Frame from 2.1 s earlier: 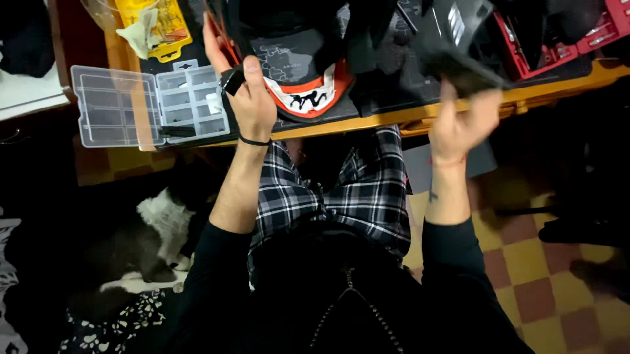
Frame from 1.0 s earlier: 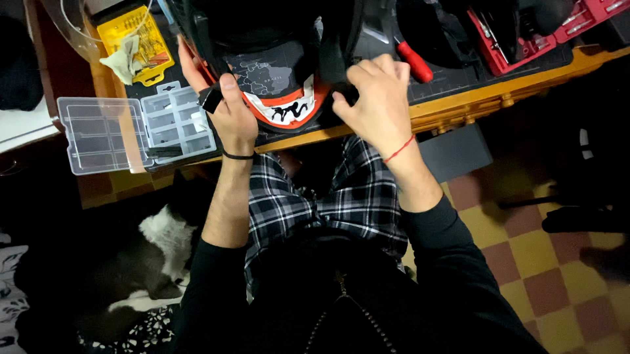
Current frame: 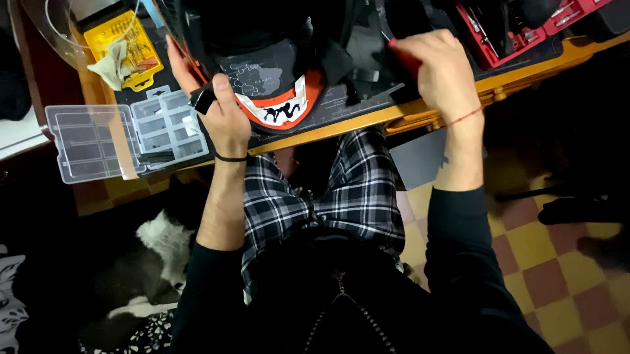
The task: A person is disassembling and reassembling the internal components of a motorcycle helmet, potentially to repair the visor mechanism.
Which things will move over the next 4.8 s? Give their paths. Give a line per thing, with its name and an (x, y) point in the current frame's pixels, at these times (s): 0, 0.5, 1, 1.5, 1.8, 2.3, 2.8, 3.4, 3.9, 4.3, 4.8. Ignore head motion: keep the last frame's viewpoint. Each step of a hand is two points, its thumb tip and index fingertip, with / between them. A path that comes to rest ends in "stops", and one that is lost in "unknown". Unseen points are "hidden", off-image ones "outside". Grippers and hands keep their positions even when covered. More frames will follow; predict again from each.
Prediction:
black curved chin guard liner: (374, 67) (381, 52) (431, 72) (255, 88) (252, 79) (251, 64) (243, 75) (253, 97) (257, 104) (249, 98) (270, 98)
left hand: (216, 76)/(170, 44) (219, 76)/(171, 43) (216, 78)/(167, 49) (195, 87)/(165, 45) (203, 86)/(166, 48) (204, 83)/(166, 47) (203, 82)/(165, 46) (204, 86)/(166, 42) (201, 87)/(164, 45) (226, 75)/(162, 49) (231, 70)/(168, 40)
right hand: (430, 57)/(394, 43) (431, 46)/(415, 39) (493, 85)/(523, 56) (263, 121)/(256, 112) (260, 109)/(268, 109) (236, 105)/(251, 94) (265, 112)/(252, 65) (270, 127)/(247, 73) (275, 138)/(242, 81) (271, 121)/(280, 106) (357, 46)/outside

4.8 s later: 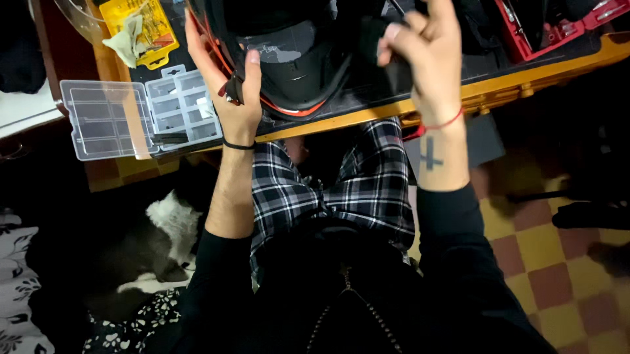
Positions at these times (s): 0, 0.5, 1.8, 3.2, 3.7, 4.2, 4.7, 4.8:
red and black motorcycle helmet: (281, 31) (282, 29) (286, 31) (267, 37) (281, 33) (297, 33) (298, 29) (305, 29)
black curved chin guard liner: (295, 84) (294, 83) (286, 94) (275, 97) (278, 97) (285, 93) stops
left hand: (253, 52)/(190, 16) (253, 50)/(188, 12) (247, 55)/(190, 22) (236, 66)/(179, 42) (242, 72)/(234, 41) (253, 66)/(224, 34) (249, 63)/(220, 28) (256, 66)/(218, 25)
right hand: (388, 31)/outside (396, 59)/(383, 54) (309, 121)/(284, 63) (303, 108)/(289, 88) (271, 122)/(263, 57) (265, 96)/(265, 37) (268, 99)/(258, 47) (273, 96)/(258, 46)

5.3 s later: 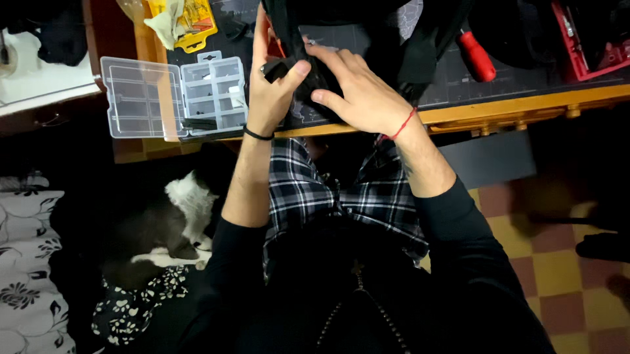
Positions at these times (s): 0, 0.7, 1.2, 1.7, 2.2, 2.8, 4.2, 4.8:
red and black motorcycle helmet: (359, 25) (362, 22) (362, 21) (361, 22) (363, 26) (360, 24) (335, 24) (339, 24)
left hand: (307, 64)/(263, 8) (305, 65)/(264, 10) (305, 71)/(268, 8) (306, 78)/(266, 26) (307, 77)/(271, 19) (303, 78)/(268, 19) (304, 80)/(256, 49) (306, 82)/(264, 43)

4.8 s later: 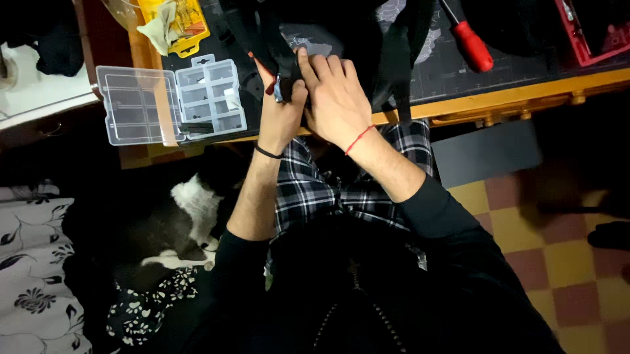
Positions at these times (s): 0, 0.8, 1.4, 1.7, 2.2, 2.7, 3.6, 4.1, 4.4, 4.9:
red and black motorcycle helmet: (330, 22) (362, 25) (384, 22) (392, 22) (404, 21) (410, 20) (405, 31) (400, 27) (394, 23) (376, 24)
black curved chin guard liner: (315, 88) (355, 92) (364, 85) (364, 83) (353, 82) (354, 79) (352, 79) (353, 82) (353, 75) (348, 81)
left hand: (300, 82)/(256, 45) (319, 67)/(266, 13) (320, 46)/outside (331, 49)/(279, 1) (393, 90)/(389, 63) (396, 86)/(399, 54) (344, 107)/(355, 98) (329, 98)/(328, 94) (336, 99)/(307, 61) (319, 84)/(312, 65)
right hand: (303, 93)/(302, 49) (396, 85)/(449, 62) (487, 37)/outside (468, 16)/(472, 42) (460, 52)/(455, 64) (458, 60)/(453, 72) (443, 71)/(441, 79) (444, 66)/(444, 77) (456, 51)/(452, 55) (433, 61)/(450, 40)

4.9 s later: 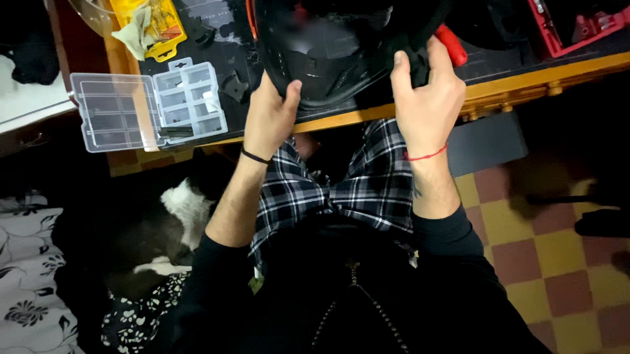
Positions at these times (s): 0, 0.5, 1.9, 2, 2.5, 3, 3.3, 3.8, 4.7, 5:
red and black motorcycle helmet: (346, 22) (372, 26) (362, 26) (364, 27) (365, 25) (348, 27) (334, 27) (322, 31) (345, 34) (345, 35)
black curved chin guard liner: (323, 79) (341, 80) (335, 89) (337, 89) (336, 86) (321, 80) (306, 81) (295, 82) (333, 86) (338, 84)
left hand: (295, 84)/(288, 65) (318, 93)/(280, 53) (304, 108)/(261, 49) (307, 110)/(265, 50) (296, 102)/(256, 46) (290, 83)/(240, 47) (282, 95)/(230, 52) (274, 93)/(229, 58) (302, 94)/(297, 71) (311, 102)/(307, 87)
right hand: (402, 56)/(418, 35) (432, 55)/(438, 75) (409, 86)/(428, 80) (408, 81)/(431, 77) (404, 66)/(416, 72) (376, 101)/(393, 92) (362, 100)/(361, 94) (362, 67)/(377, 67) (396, 67)/(408, 74) (400, 77)/(417, 98)

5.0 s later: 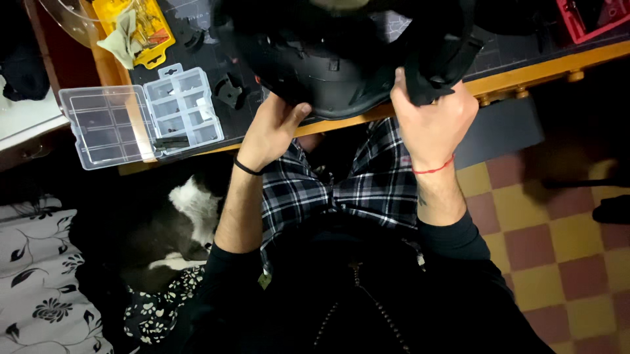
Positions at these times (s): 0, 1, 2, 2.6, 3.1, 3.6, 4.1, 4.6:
red and black motorcycle helmet: (340, 29) (355, 25) (398, 25) (397, 26) (381, 26) (380, 25) (357, 28) (356, 30)
black curved chin guard liner: (335, 84) (341, 83) (356, 95) (351, 106) (353, 99) (352, 95) (328, 90) (341, 93)
left hand: (307, 104)/(303, 87) (318, 108)/(309, 78) (327, 117)/(287, 63) (328, 125)/(284, 69) (325, 131)/(270, 73) (326, 129)/(268, 72) (303, 112)/(282, 68) (316, 107)/(310, 79)
right hand: (402, 73)/(421, 96) (417, 55)/(428, 75) (419, 66)/(423, 66) (411, 75)/(414, 81) (399, 74)/(408, 58) (395, 75)/(405, 58) (400, 68)/(409, 84) (411, 73)/(451, 27)

